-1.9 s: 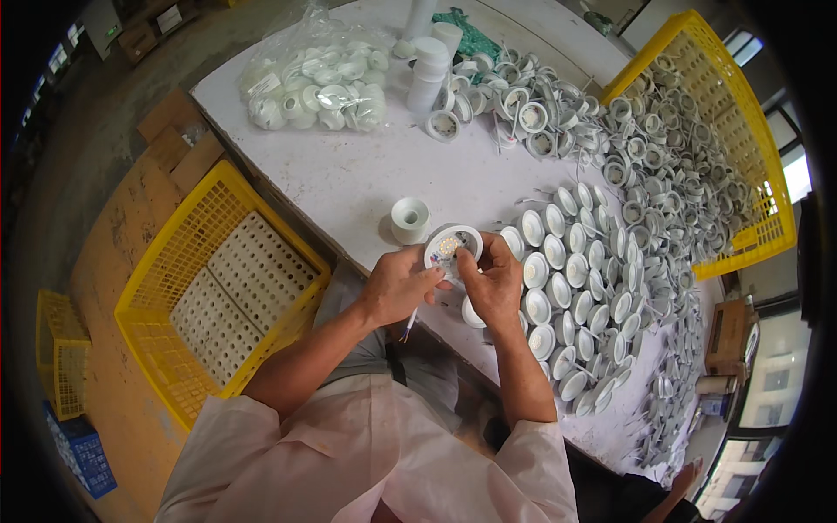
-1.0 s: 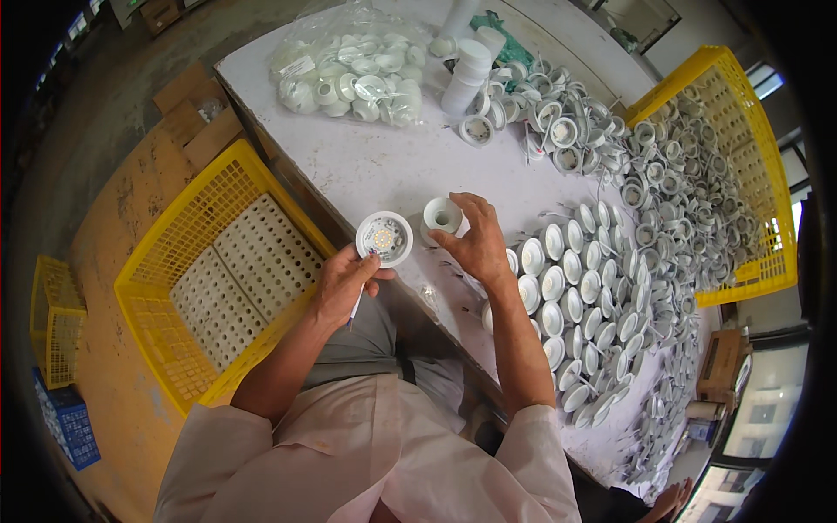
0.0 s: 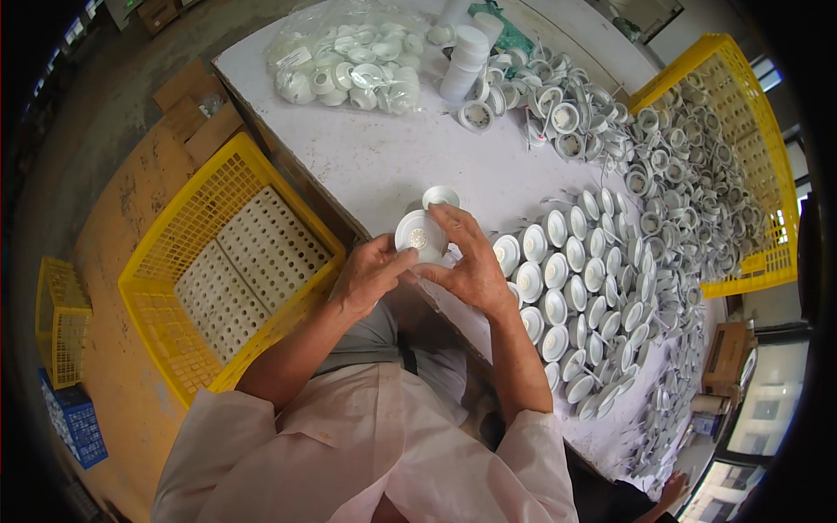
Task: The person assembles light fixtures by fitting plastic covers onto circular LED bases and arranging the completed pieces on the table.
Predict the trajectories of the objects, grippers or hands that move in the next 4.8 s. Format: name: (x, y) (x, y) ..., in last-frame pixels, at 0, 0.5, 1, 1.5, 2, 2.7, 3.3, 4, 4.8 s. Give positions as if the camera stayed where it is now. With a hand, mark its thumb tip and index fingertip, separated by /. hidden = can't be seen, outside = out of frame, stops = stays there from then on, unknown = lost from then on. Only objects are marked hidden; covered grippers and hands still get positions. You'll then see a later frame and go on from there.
round white LED base with wire: (421, 238) (427, 243) (427, 246) (469, 259) (623, 273) stops
white conical plastic cover: (421, 237) (427, 243) (428, 246) (470, 259) (623, 273) stops
round white LED base with wire: hidden hidden hidden hidden hidden hidden hidden (627, 148) (535, 250)
left hand: (412, 253)/(415, 247) (414, 255)/(417, 244) (410, 251)/(413, 251) (456, 260)/(455, 265) (533, 262)/(527, 239) (458, 285)/(467, 281) (438, 285)/(448, 283) (445, 253)/(451, 241) (526, 270)/(522, 266)
right hand: (418, 267)/(431, 213) (437, 240)/(440, 229) (442, 242)/(448, 230) (459, 288)/(481, 237) (604, 283)/(634, 265) (610, 276)/(630, 275) (614, 167)/(612, 177) (636, 162)/(628, 157) (537, 274)/(547, 249)

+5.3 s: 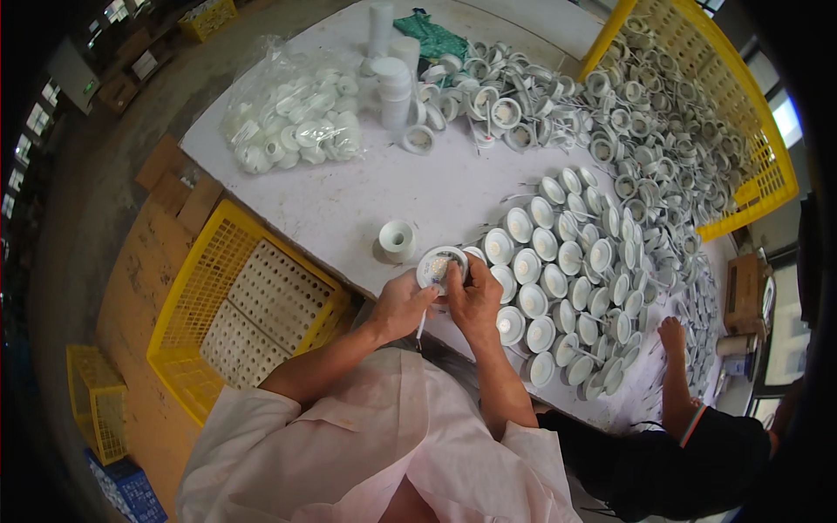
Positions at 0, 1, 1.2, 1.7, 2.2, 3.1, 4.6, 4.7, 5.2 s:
round white LED base with wire: (442, 269) (359, 254) (361, 253) (387, 263) (397, 268) (419, 276) (600, 325) stops
white conical plastic cover: (396, 237) (399, 237) (407, 232) (386, 262) (397, 268) (419, 276) (600, 325) stops
left hand: (435, 290)/(438, 282) (353, 274)/(360, 267) (355, 272)/(363, 265) (376, 275)/(386, 275) (383, 276)/(386, 272) (407, 291)/(414, 283) (457, 325)/(461, 316) (451, 327)/(456, 319) (384, 306)/(389, 300)
right hand: (453, 268)/(455, 258) (397, 253)/(406, 221) (404, 246)/(415, 218) (385, 292)/(392, 239) (408, 268)/(408, 253) (432, 284)/(444, 262) (591, 333)/(611, 318) (595, 330)/(616, 314) (531, 363)/(542, 345)

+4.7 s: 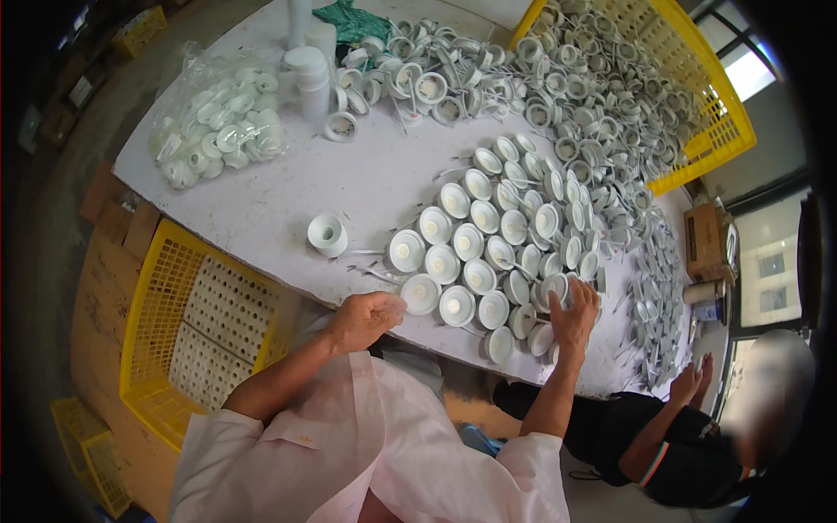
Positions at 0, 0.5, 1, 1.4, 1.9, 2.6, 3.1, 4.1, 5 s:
round white LED base with wire: hidden hidden hidden hidden hidden hidden hidden (618, 128) (406, 186)
left hand: (398, 316)/(403, 306) (328, 304)/(332, 297) (279, 241)/(286, 234) (287, 232)/(292, 224) (293, 242)/(300, 232) (293, 250)/(297, 236) (239, 255)/(239, 246) (261, 223)/(263, 210) (388, 218)/(392, 196)
right hand: (553, 298)/(572, 279) (487, 342)/(496, 323) (424, 374)/(424, 359) (389, 343)/(388, 329) (361, 389)/(365, 374) (354, 317)/(358, 298) (584, 194)/(587, 192) (605, 143)/(612, 134) (419, 184)/(419, 179)

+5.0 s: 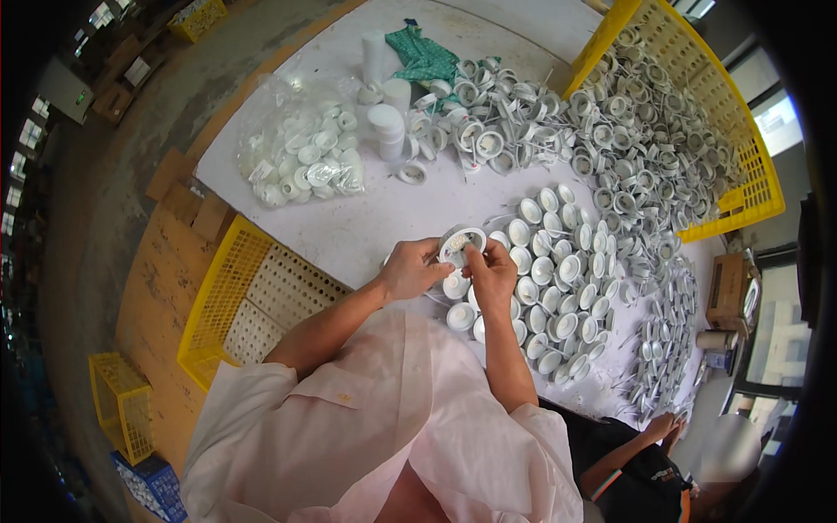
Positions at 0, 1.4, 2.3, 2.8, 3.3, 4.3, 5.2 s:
round white LED base with wire: (462, 247) (383, 247) (407, 257) (413, 261) (431, 265) (569, 211) hidden
white conical plastic cover: hidden (404, 248) (407, 257) (413, 261) (431, 265) (570, 211) hidden
left hand: (446, 270)/(450, 252) (374, 256)/(378, 253) (395, 264)/(400, 261) (402, 266)/(407, 267) (427, 269)/(421, 272) (383, 293)/(383, 290) (381, 298)/(380, 294)
right hand: (470, 248)/(471, 241) (401, 267)/(414, 234) (416, 257)/(420, 246) (422, 263)/(430, 249) (433, 285)/(443, 244) (564, 215)/(578, 197) (543, 164)/(541, 157)

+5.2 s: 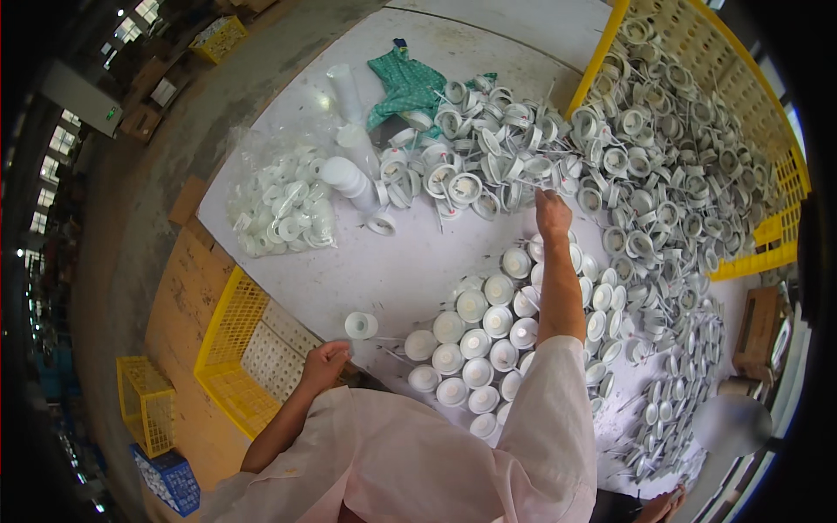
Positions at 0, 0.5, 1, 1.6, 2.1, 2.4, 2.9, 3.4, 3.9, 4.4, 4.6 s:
round white LED base with wire: hidden (548, 196) (546, 221) (392, 343) (374, 327) (371, 325) (323, 306) (327, 308) (332, 308) (347, 318) (342, 321)
white conical plastic cover: (358, 326) (358, 326) (358, 326) (358, 326) (358, 326) (358, 326) (364, 322) (366, 322) (374, 321) (341, 325) (347, 322)
left hand: (345, 354)/(347, 349) (356, 349)/(360, 343) (368, 346)/(369, 325) (383, 378)/(384, 323) (359, 347)/(364, 318) (359, 343)/(365, 318) (325, 320)/(326, 305) (329, 323)/(331, 307) (332, 320)/(339, 310) (337, 321)/(352, 322) (339, 325)/(351, 325)
right hand: (539, 201)/(537, 192) (557, 192)/(560, 188) (556, 225)/(561, 224) (408, 341)/(408, 335) (384, 343)/(393, 339) (378, 338)/(387, 334) (369, 338)/(378, 305) (369, 337)/(371, 304) (372, 336)/(383, 304) (343, 344)/(347, 306) (342, 346)/(349, 304)

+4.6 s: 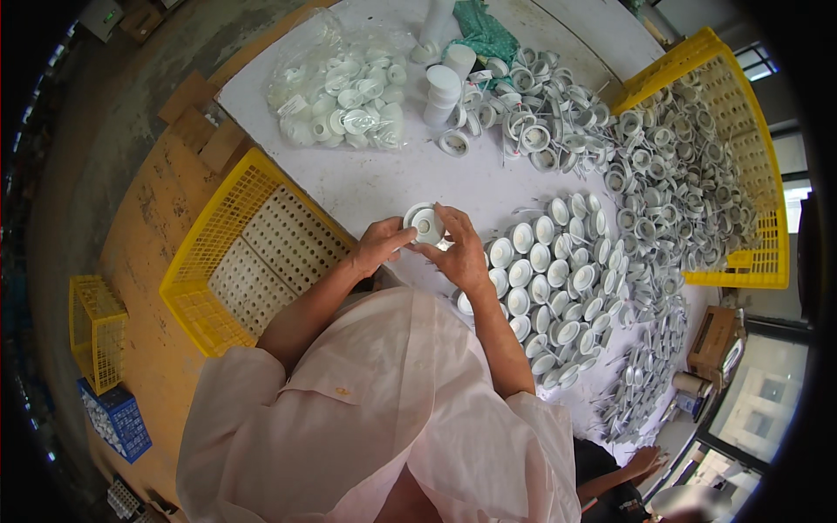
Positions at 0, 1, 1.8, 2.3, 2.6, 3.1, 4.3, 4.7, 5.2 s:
round white LED base with wire: (421, 224) (430, 231) (472, 215) (472, 234) (473, 240) (477, 239) hidden hidden hidden
white conical plastic cover: (426, 226) (431, 231) (472, 215) (472, 234) (473, 240) (477, 239) hidden hidden hidden
round white LED base with wire: hidden hidden hidden hidden hidden hidden (491, 242) (476, 235) (454, 241)
left hand: (412, 229)/(418, 233) (420, 236)/(422, 232) (463, 215)/(456, 215) (468, 230)/(455, 229) (469, 235)/(455, 234) (457, 235)/(455, 224) (478, 241)/(479, 232) (460, 251)/(465, 229) (436, 254)/(440, 244)
right hand: (417, 250)/(437, 206) (444, 235)/(448, 228) (533, 251)/(539, 244) (540, 278)/(541, 273) (539, 237)/(546, 231) (533, 155)/(536, 128) (504, 261)/(514, 216) (473, 242)/(475, 229) (456, 241)/(460, 224)

